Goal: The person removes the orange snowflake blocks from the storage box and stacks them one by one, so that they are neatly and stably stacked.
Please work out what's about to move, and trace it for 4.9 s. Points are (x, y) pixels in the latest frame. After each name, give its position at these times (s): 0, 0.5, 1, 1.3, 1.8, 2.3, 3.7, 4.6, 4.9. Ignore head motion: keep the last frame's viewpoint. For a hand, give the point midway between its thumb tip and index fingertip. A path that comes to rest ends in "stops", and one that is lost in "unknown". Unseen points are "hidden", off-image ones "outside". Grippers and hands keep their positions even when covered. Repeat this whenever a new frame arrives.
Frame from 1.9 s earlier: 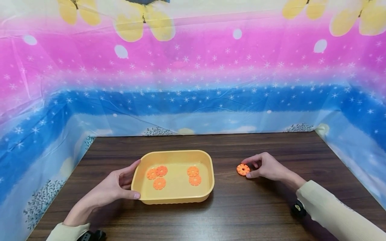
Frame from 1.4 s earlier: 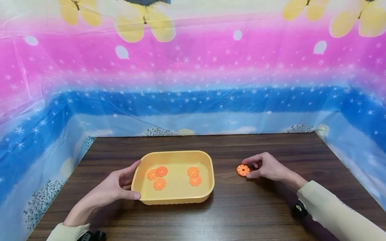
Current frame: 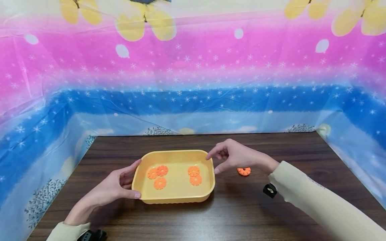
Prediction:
orange snowflake block: (194, 171) (194, 171) (194, 171) (194, 171) (193, 172) (192, 172) (175, 177) stops
orange snowflake block: (195, 180) (195, 180) (195, 180) (195, 180) (195, 180) (194, 180) (177, 185) stops
right hand: (206, 164) (191, 169) (188, 173) (188, 175) (192, 176) (191, 176) (173, 175) stops

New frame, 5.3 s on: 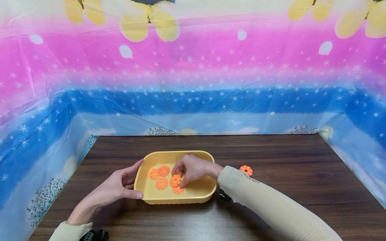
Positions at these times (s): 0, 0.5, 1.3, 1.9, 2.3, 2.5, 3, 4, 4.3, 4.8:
orange snowflake block: (176, 181) (175, 179) (177, 168) (196, 163) (211, 162) (222, 163) (243, 166) (246, 169) stops
right hand: (174, 179) (173, 177) (174, 167) (193, 161) (208, 161) (218, 162) (238, 165) (242, 168) stops

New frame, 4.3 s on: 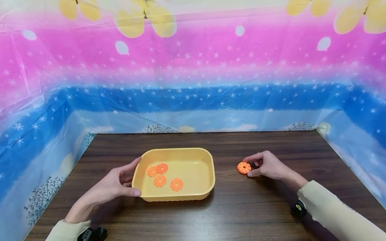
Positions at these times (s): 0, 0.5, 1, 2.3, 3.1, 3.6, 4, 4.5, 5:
right hand: (239, 165) (239, 165) (239, 165) (224, 157) (188, 163) (177, 172) (174, 178) stops

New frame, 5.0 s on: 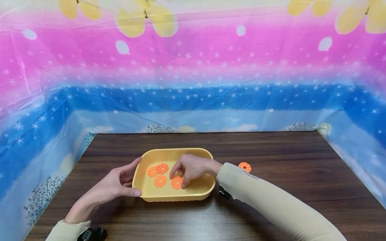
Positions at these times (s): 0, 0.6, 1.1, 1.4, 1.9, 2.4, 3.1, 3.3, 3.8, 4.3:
orange snowflake block: (177, 183) (178, 183) (178, 182) (178, 181) (177, 181) (176, 174) (186, 168) (189, 167) (203, 163) (214, 163)
right hand: (174, 181) (175, 180) (176, 179) (176, 181) (174, 179) (174, 173) (182, 166) (185, 165) (197, 162) (209, 162)

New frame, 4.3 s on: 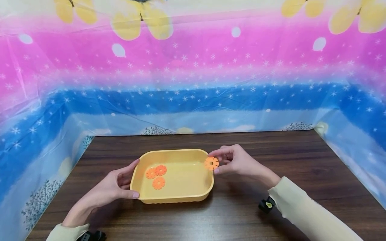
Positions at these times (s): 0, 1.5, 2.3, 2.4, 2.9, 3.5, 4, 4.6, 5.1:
orange snowflake block: (211, 163) (244, 165) stops
right hand: (207, 162) (238, 164) (237, 166) (237, 166) (237, 166) (239, 167) (240, 168) (231, 164) (213, 155)

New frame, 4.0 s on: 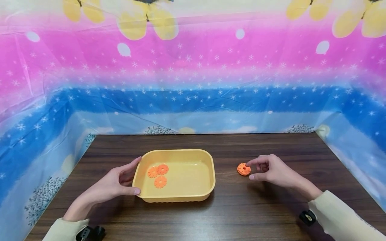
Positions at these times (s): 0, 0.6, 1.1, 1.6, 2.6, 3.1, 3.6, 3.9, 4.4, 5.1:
right hand: (241, 169) (233, 164) (215, 155) (182, 147) (157, 172) (158, 176) (158, 179) stops

